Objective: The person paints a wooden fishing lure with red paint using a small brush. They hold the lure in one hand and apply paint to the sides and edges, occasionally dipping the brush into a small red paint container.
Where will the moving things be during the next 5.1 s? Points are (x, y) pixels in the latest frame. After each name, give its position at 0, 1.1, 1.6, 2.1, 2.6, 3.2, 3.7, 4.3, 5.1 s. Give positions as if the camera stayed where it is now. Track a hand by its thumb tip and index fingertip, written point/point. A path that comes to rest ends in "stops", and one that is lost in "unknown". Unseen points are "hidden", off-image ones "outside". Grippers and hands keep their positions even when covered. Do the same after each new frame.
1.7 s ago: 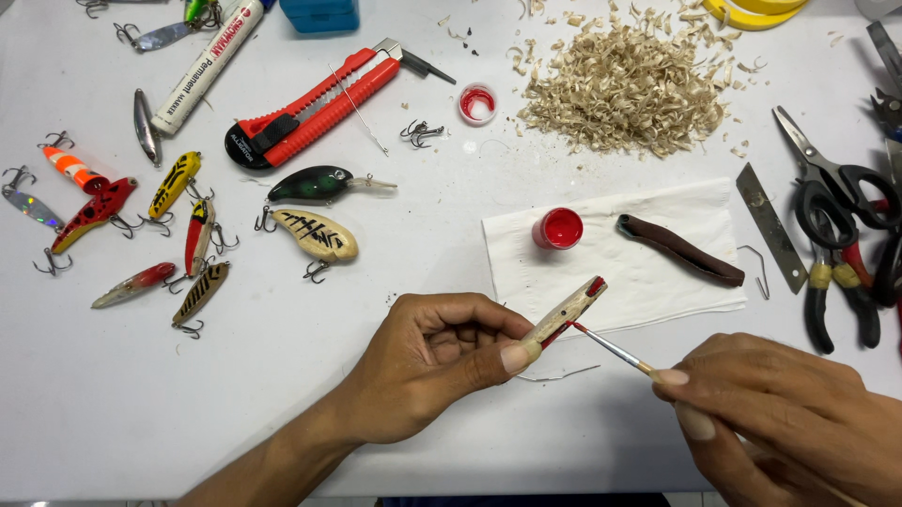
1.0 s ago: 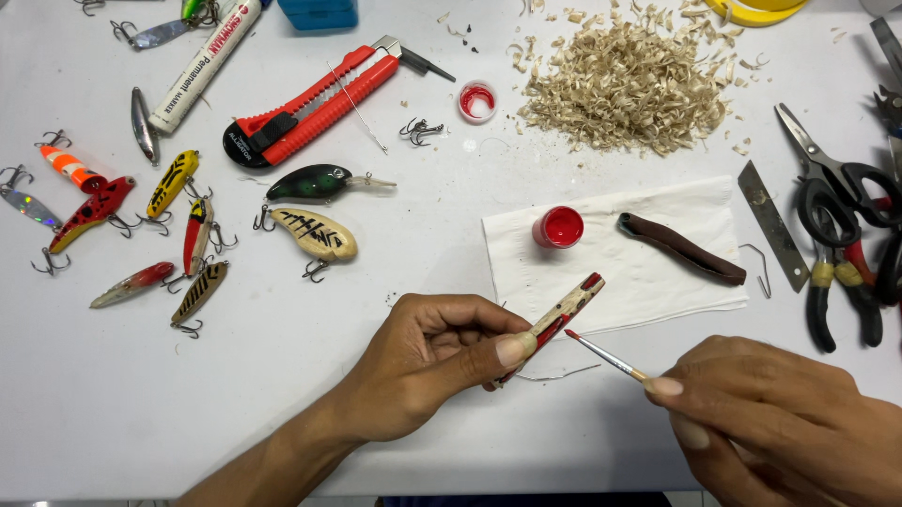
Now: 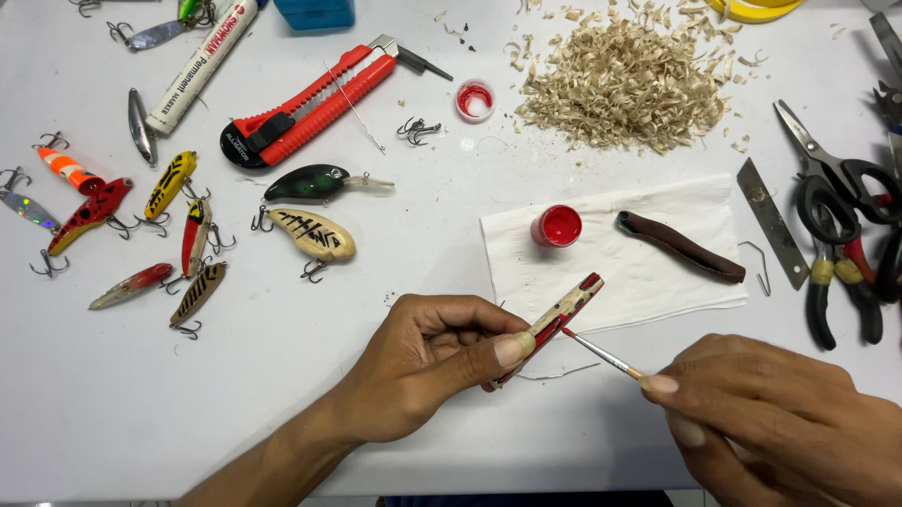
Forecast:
small wooden-handled paintbrush: (668, 393) (680, 382) (704, 376) (701, 377) (702, 376) (698, 376) (696, 377) (692, 380) (689, 384)
right hand: (675, 418)/(649, 381) (679, 401)/(664, 369) (722, 392)/(691, 363) (713, 389)/(690, 361) (715, 389)/(691, 363) (710, 389)/(686, 363) (706, 391)/(683, 362) (700, 396)/(679, 367) (695, 402)/(675, 371)

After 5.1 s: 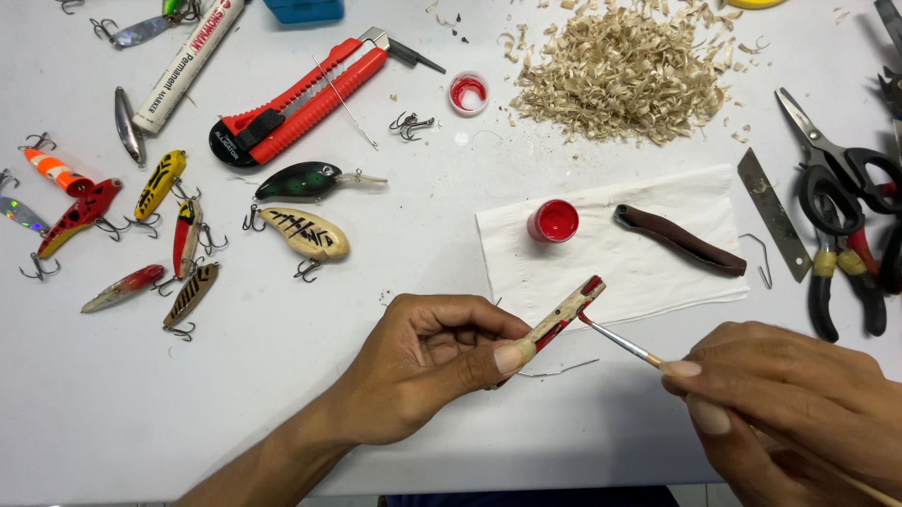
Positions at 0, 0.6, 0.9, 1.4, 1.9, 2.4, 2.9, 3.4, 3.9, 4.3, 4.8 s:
small wooden-handled paintbrush: (688, 380) (683, 384) (695, 391) (683, 385) (682, 384) (689, 386) (683, 380) (683, 381) (686, 379) (693, 386) (723, 372)
right hand: (694, 398)/(673, 367) (688, 402)/(671, 370) (708, 413)/(688, 378) (691, 405)/(671, 373) (687, 405)/(667, 373) (700, 404)/(682, 373) (693, 398)/(672, 369) (694, 403)/(671, 370) (698, 395)/(674, 363) (705, 407)/(683, 371) (748, 390)/(713, 361)

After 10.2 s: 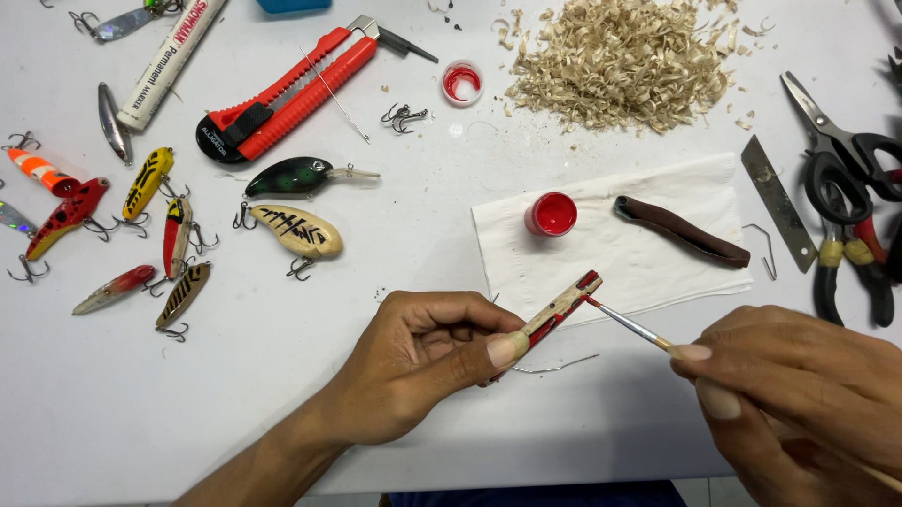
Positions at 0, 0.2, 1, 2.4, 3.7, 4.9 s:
wooden fishing lure partly painted red: (545, 321) (546, 321) (546, 321) (545, 321) (527, 307) (500, 271)
small wooden-handled paintbrush: (696, 362) (697, 362) (700, 364) (699, 363) (728, 335) (693, 228)
left hand: (516, 347)/(527, 343) (516, 349)/(527, 344) (515, 346)/(527, 345) (515, 346)/(527, 345) (500, 325)/(516, 328) (477, 293)/(496, 291)
right hand: (711, 378)/(686, 352) (710, 378)/(685, 351) (717, 387)/(687, 354) (718, 383)/(685, 355) (731, 343)/(718, 317) (625, 215)/(607, 215)

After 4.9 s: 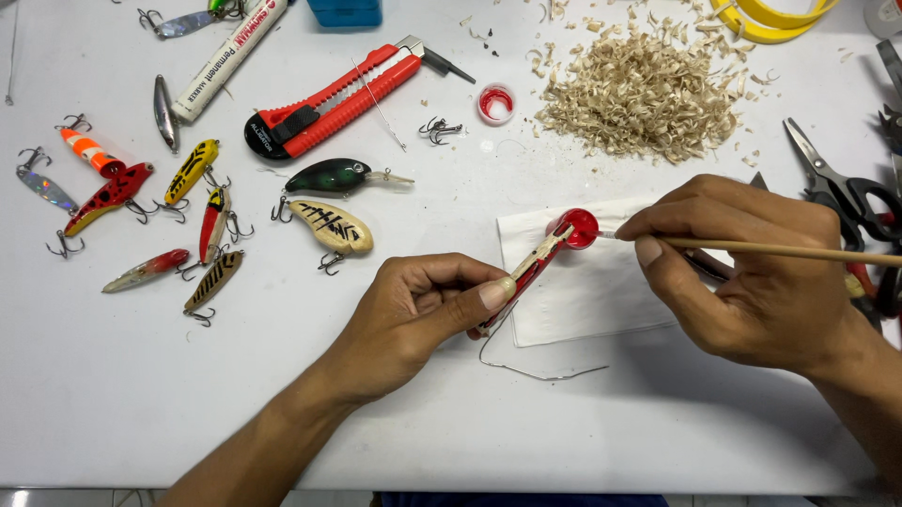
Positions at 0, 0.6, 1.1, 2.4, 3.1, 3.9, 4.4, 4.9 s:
wooden fishing lure partly painted red: (524, 276) (555, 307) (570, 323) stops
small wooden-handled paintbrush: (708, 245) (754, 342) (730, 376) (711, 371) (714, 366) (710, 371) (706, 371) (703, 371)
left hand: (503, 294)/(518, 295) (529, 330)/(539, 326) (542, 343)/(551, 338) (540, 344)/(553, 335) (540, 343)/(552, 335) (537, 339)/(546, 339) stops
right hand: (646, 230)/(629, 230) (780, 367)/(746, 325) (756, 399)/(727, 363) (717, 389)/(698, 354) (726, 382)/(700, 351) (722, 390)/(702, 353) (716, 391)/(696, 353) (715, 391)/(693, 354)

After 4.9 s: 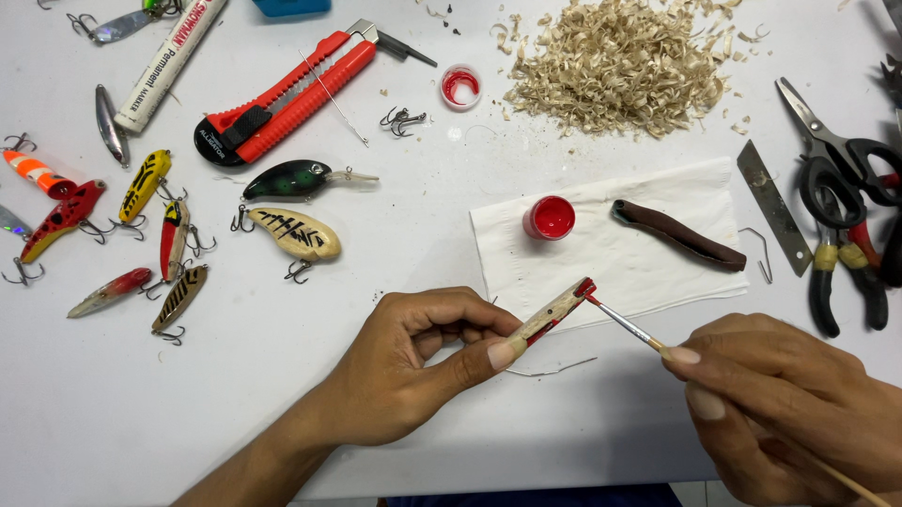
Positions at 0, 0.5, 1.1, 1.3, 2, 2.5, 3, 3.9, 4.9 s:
small wooden-handled paintbrush: (689, 366) (690, 365) (689, 366) (689, 366) (688, 367) (688, 367) (690, 366) (689, 363) (738, 360)
right hand: (703, 387)/(678, 349) (702, 385)/(674, 351) (699, 383)/(676, 355) (701, 383)/(677, 351) (700, 382)/(673, 354) (703, 384)/(675, 357) (707, 383)/(679, 356) (706, 380)/(677, 352) (758, 379)/(734, 347)

